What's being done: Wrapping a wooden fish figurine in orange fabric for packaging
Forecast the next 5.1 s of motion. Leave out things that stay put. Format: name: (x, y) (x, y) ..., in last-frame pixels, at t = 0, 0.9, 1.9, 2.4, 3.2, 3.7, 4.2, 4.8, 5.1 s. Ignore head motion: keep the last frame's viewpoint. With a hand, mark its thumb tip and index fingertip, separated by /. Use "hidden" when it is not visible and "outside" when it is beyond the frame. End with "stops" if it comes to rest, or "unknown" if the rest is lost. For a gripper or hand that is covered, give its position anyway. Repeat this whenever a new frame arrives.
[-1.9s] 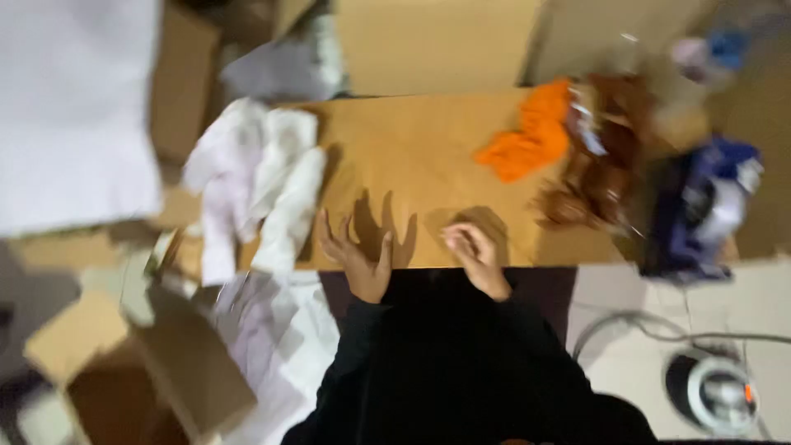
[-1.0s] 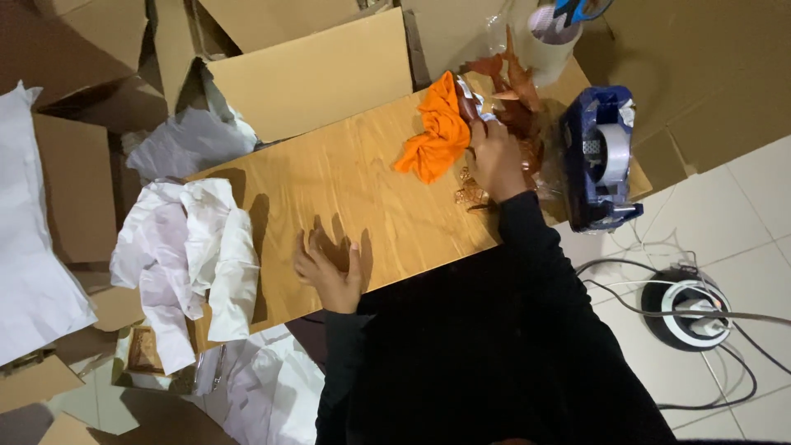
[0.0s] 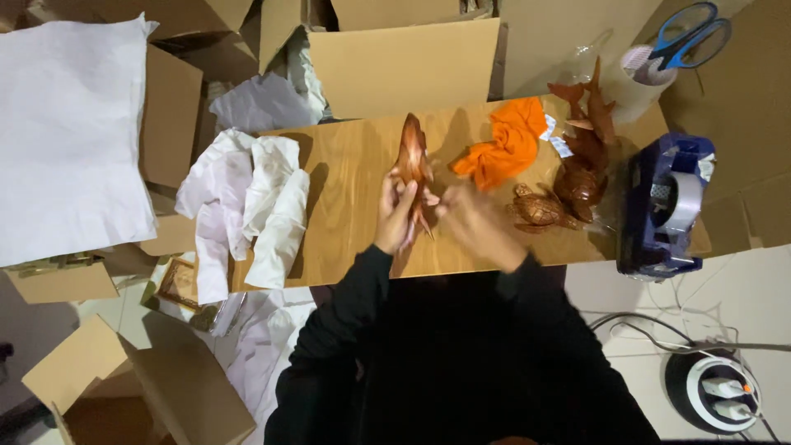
wooden fish figurine: (412, 167) (413, 187) (421, 163) (423, 174) (430, 177) (434, 190) (418, 188) (405, 185) (401, 187)
orange cloth: (507, 145) (432, 151) (455, 115) (464, 132) (470, 125) (454, 135) (440, 162) (435, 181) (430, 178)
left hand: (414, 185)/(404, 169) (431, 188)/(422, 161) (413, 188)/(391, 153) (411, 192)/(398, 157) (410, 196)/(404, 171) (409, 191)/(403, 185) (411, 190)/(388, 184) (384, 181)/(375, 174) (380, 180)/(373, 175)
right hand: (444, 214)/(446, 198) (416, 172)/(423, 148) (506, 106)/(463, 92) (471, 108)/(459, 122) (489, 106)/(476, 120) (495, 99)/(456, 114) (444, 187)/(435, 155) (424, 180)/(423, 163) (423, 195)/(413, 165)

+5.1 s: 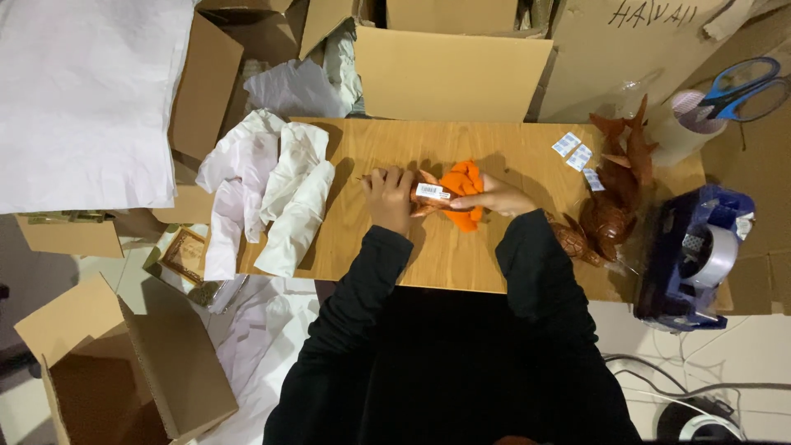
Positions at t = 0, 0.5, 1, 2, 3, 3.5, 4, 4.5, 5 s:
wooden fish figurine: (433, 197) (429, 191) (420, 180) (418, 160) (451, 168) (435, 149) (416, 148) (435, 154) (427, 143)
orange cloth: (465, 193) (461, 188) (456, 176) (462, 166) (473, 160) (456, 155) (445, 164) (459, 155) (450, 157)
left hand: (412, 186)/(407, 180) (425, 190)/(407, 178) (426, 190)/(408, 165) (415, 153)/(410, 142) (446, 144)/(452, 147) (438, 127)/(446, 118) (402, 126)/(416, 128) (424, 130)/(438, 132) (405, 125)/(439, 120)
right hand: (455, 209)/(448, 177) (448, 203)/(438, 177) (438, 194)/(442, 164) (467, 150)/(450, 140) (468, 157)/(466, 151) (445, 163)/(439, 140) (440, 161)/(447, 138) (455, 157)/(460, 138) (438, 165)/(457, 129)

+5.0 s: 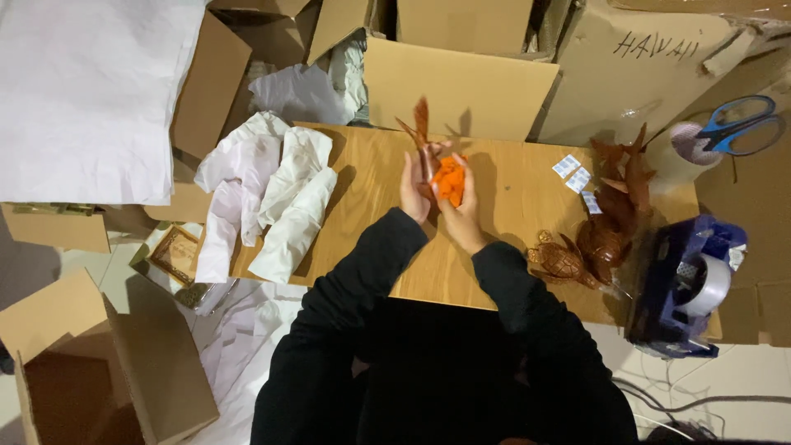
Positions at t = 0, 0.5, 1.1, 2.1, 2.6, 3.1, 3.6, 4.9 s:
wooden fish figurine: (428, 163) (418, 166) (434, 175) (436, 168) (466, 177) (442, 154) (451, 152) (483, 206)
orange cloth: (450, 179) (441, 184) (467, 185) (457, 182) (493, 171) (452, 186) (449, 193) (533, 175)
left hand: (407, 144)/(441, 141) (418, 153)/(419, 146) (436, 167)/(434, 147) (432, 150)/(439, 139) (455, 163)/(461, 154) (437, 159)/(442, 151) (446, 154)/(462, 145) (495, 199)/(509, 196)
right hand: (437, 186)/(458, 152) (429, 190)/(443, 160) (473, 162)/(457, 159) (454, 157)/(449, 151) (482, 164)/(493, 167) (438, 193)/(449, 161) (439, 198)/(451, 166) (542, 149)/(536, 146)

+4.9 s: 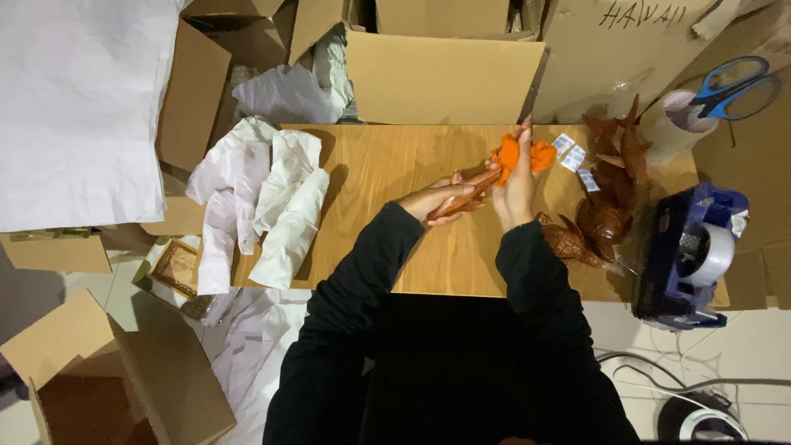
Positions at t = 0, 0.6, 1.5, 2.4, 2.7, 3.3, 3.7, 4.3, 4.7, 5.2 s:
wooden fish figurine: (470, 192) (478, 185) (479, 180) (483, 186) (467, 168) (456, 139) (469, 150) (461, 145) (459, 141) (448, 147)
orange cloth: (520, 156) (527, 151) (557, 147) (555, 144) (503, 121) (537, 146) (478, 150) (476, 150) (479, 143) (472, 152)
left hand: (481, 184)/(496, 180) (494, 191)/(491, 171) (474, 187)/(478, 175) (496, 212)/(495, 179) (485, 185)/(470, 139) (458, 169)/(433, 128) (453, 184)/(460, 144) (456, 180)/(454, 137) (448, 181)/(458, 152) (450, 183)/(444, 141)
right hand: (526, 129)/(521, 127) (541, 126)/(527, 137) (555, 136)/(570, 141) (581, 125)/(568, 126) (488, 139)/(512, 104) (554, 154)/(569, 157) (465, 157)/(474, 137) (474, 150)/(482, 150) (468, 156)/(484, 136) (467, 165)/(468, 143)

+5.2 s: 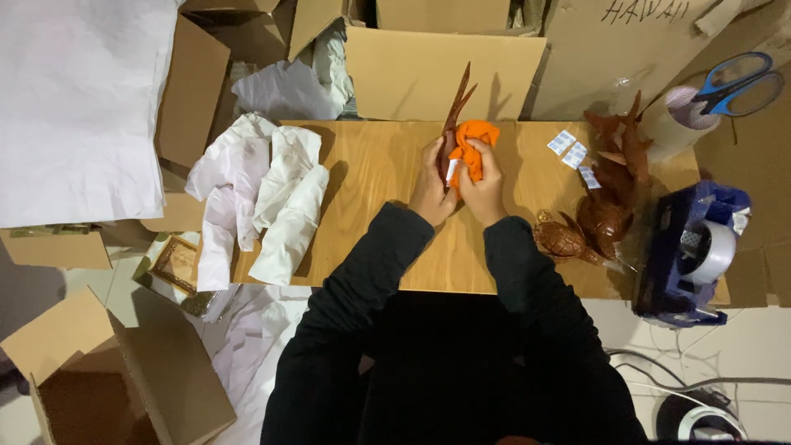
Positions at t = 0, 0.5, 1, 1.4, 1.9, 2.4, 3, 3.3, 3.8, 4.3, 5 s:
wooden fish figurine: (447, 143) (436, 143) (472, 152) (460, 147) (481, 159) (480, 159) (491, 162) (490, 154) (459, 141) (404, 151) (427, 194)
orange cloth: (472, 148) (461, 148) (491, 160) (489, 145) (495, 139) (509, 138) (528, 143) (529, 135) (516, 143) (486, 156) (449, 169)
left hand: (450, 180)/(443, 138) (452, 175)/(426, 132) (461, 186)/(462, 147) (464, 180)/(448, 133) (474, 186)/(447, 133) (466, 184)/(465, 155) (436, 166)/(449, 167) (453, 163)/(453, 149) (437, 144)/(420, 134) (366, 124)/(379, 124) (439, 140)/(453, 135)
right hand: (466, 162)/(468, 139) (452, 156)/(453, 145) (483, 149)/(479, 164) (516, 149)/(497, 122) (501, 131)/(509, 141) (523, 126)/(518, 125) (554, 124)/(530, 116) (542, 125)/(540, 113) (514, 126)/(536, 117) (483, 137)/(490, 145) (448, 157)/(453, 157)

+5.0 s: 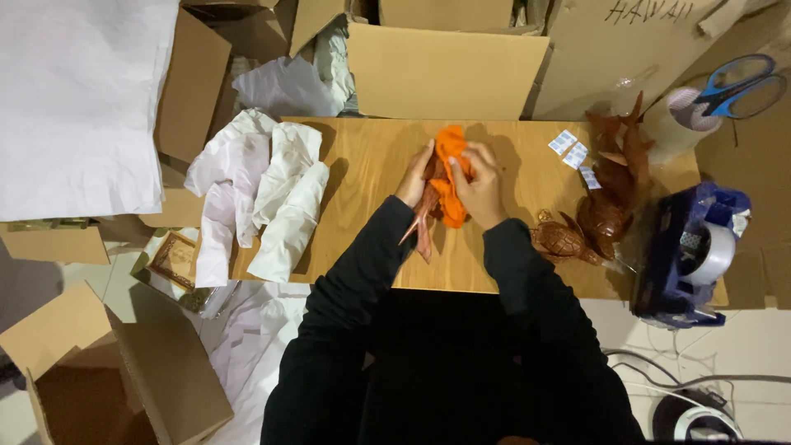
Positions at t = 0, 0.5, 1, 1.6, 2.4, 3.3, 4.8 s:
wooden fish figurine: (429, 194) (428, 200) (428, 207) (451, 201) (410, 146) (386, 132) (376, 146)
orange cloth: (451, 171) (445, 170) (438, 173) (482, 175) (446, 174) (451, 181) (434, 203)
left hand: (442, 140)/(456, 136) (444, 150)/(453, 148) (442, 155)/(452, 156) (469, 189)/(471, 171) (413, 127)/(400, 126) (375, 121)/(364, 117) (369, 133)/(350, 130)
right hand: (451, 158)/(456, 159) (445, 161)/(454, 162) (437, 171)/(442, 174) (499, 135)/(495, 152) (438, 169)/(438, 146) (470, 147)/(457, 142) (433, 176)/(429, 186)

